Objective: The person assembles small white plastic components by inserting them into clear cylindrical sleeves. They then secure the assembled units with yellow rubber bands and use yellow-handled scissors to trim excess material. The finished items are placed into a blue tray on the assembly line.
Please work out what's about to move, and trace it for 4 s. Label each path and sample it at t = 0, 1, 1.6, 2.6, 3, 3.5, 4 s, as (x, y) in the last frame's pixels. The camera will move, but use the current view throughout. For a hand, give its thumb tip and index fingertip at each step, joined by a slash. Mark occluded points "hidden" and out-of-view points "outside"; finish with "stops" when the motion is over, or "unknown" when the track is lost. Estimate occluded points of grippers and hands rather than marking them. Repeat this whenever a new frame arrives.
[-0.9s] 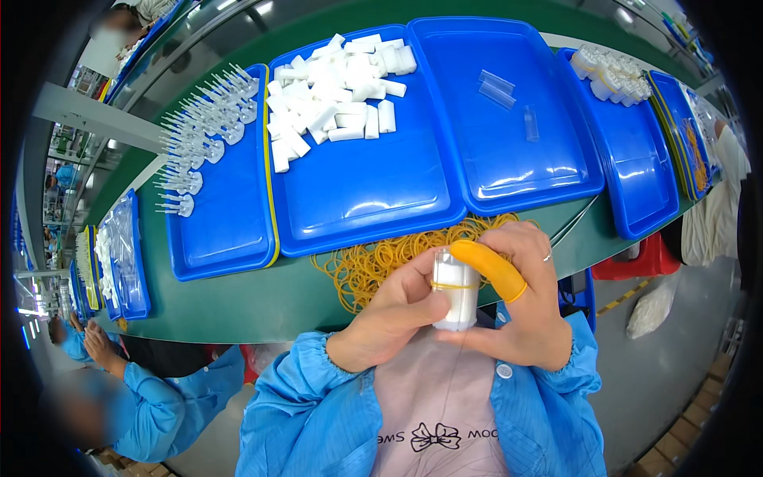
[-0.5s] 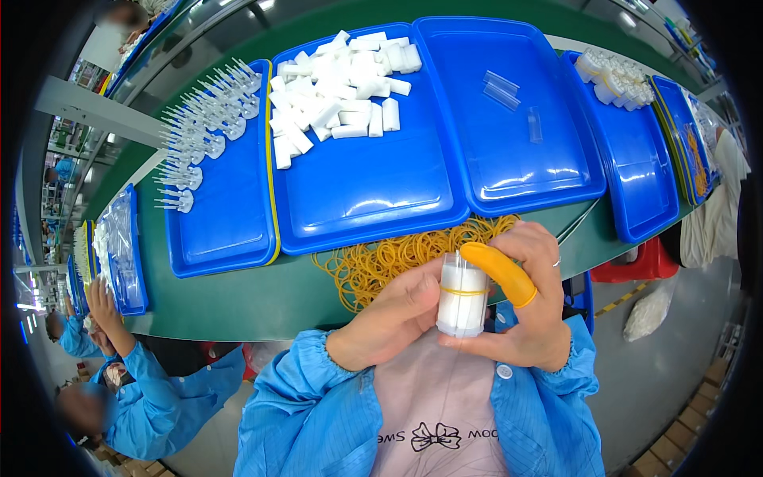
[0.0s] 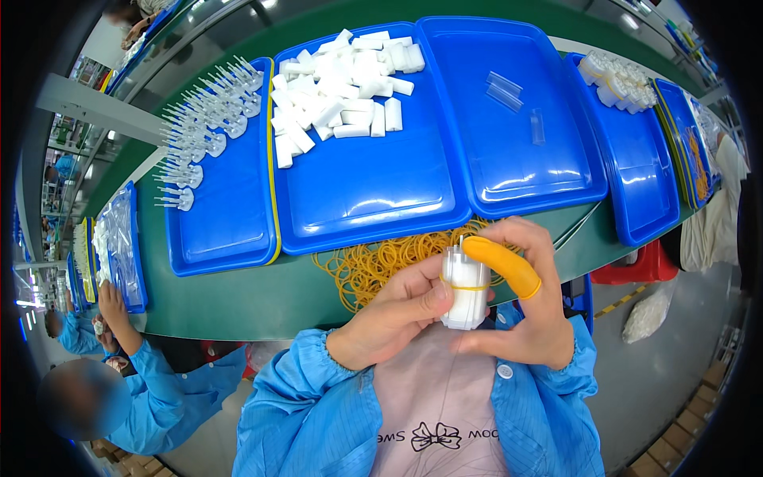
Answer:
rubber-banded bundle of white parts in clear sleeves: (464, 289) (472, 303) (624, 92) hidden hidden hidden hidden
clear plastic bag of transparent sleeves: hidden hidden hidden (301, 310) (311, 299) (303, 329) (229, 425)
left hand: (453, 288)/(480, 259) (449, 293)/(474, 258) (307, 301)/(327, 285) (306, 344)/(296, 347) (332, 313)/(324, 310) (296, 344)/(311, 345) (204, 460)/(208, 450)
right hand: (458, 343)/(477, 248) (485, 330)/(481, 238) (611, 93)/(631, 77) (321, 222)/(304, 186) (264, 244)/(249, 221) (381, 211)/(348, 203) (352, 363)/(286, 375)

